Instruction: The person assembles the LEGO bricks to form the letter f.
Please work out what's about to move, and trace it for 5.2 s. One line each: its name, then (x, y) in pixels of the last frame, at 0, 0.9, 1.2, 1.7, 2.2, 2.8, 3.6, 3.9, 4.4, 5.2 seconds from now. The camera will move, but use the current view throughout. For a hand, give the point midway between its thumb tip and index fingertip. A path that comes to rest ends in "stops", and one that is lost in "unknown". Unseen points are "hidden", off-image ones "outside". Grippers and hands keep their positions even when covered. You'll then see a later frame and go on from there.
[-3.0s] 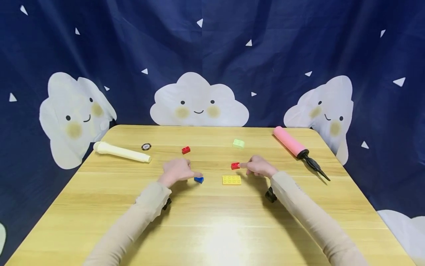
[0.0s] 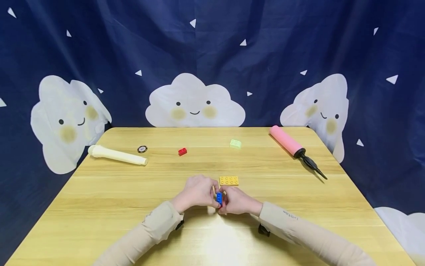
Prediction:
flat yellow brick: (229, 180) (229, 180) (229, 180) (229, 180) (229, 180) (229, 180) (228, 183) (233, 176) (224, 196) (225, 198)
right hand: (217, 206) (218, 206) (218, 206) (217, 207) (217, 207) (225, 202) (230, 185) (236, 179) (225, 200) (226, 201)

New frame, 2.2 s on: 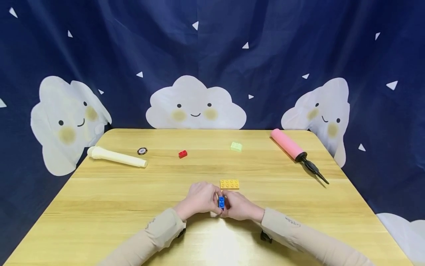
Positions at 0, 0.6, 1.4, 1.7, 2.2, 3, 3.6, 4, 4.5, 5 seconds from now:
flat yellow brick: (230, 184) (230, 184) (229, 186) (234, 179) (225, 200) stops
right hand: (218, 211) (226, 206) (231, 189) (237, 182) (226, 204) stops

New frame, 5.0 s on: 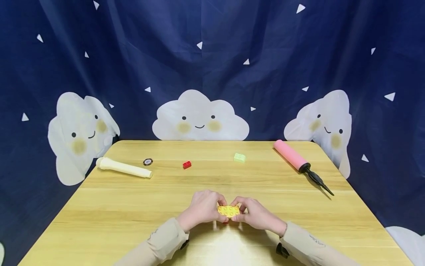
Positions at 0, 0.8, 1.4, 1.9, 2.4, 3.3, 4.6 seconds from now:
small red brick: (226, 222) (230, 215) (231, 214) (231, 214) (230, 214) stops
flat yellow brick: (228, 211) (233, 204) stops
small red brick: (187, 165) (187, 165) (187, 165) (188, 166) (191, 170) (222, 183) (228, 199)
left hand: (226, 216) (184, 171) (184, 163) (185, 166) (187, 173) (221, 188) (227, 205)
right hand: (230, 216) (234, 207) (235, 206) (235, 206) (235, 206) (232, 206) (231, 206)

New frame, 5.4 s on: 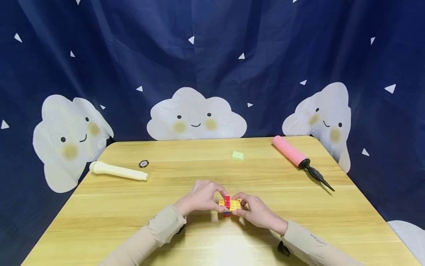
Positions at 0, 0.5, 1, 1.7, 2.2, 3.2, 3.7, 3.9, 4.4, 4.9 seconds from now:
light green brick: (238, 155) (238, 155) (238, 155) (238, 155) (237, 156) (232, 166) (231, 186) (231, 195) (228, 200) (229, 199)
right hand: (231, 208) (231, 208) (242, 194) (243, 157) (240, 157) (233, 167) (233, 188) (232, 198) (229, 203) (230, 203)

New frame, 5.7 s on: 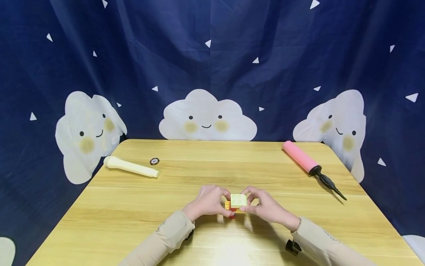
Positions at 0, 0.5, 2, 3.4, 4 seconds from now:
small red brick: (232, 217) (232, 217) (232, 217) (236, 188) (234, 190)
flat yellow brick: (237, 210) (238, 209) (237, 209) (239, 176) (237, 180)
small red brick: (233, 209) (234, 209) (234, 209) (236, 171) (234, 176)
light green brick: (239, 200) (239, 200) (240, 201) (241, 165) (238, 172)
left hand: (231, 211) (231, 211) (232, 211) (229, 179) (228, 182)
right hand: (239, 205) (240, 205) (241, 212) (244, 179) (241, 182)

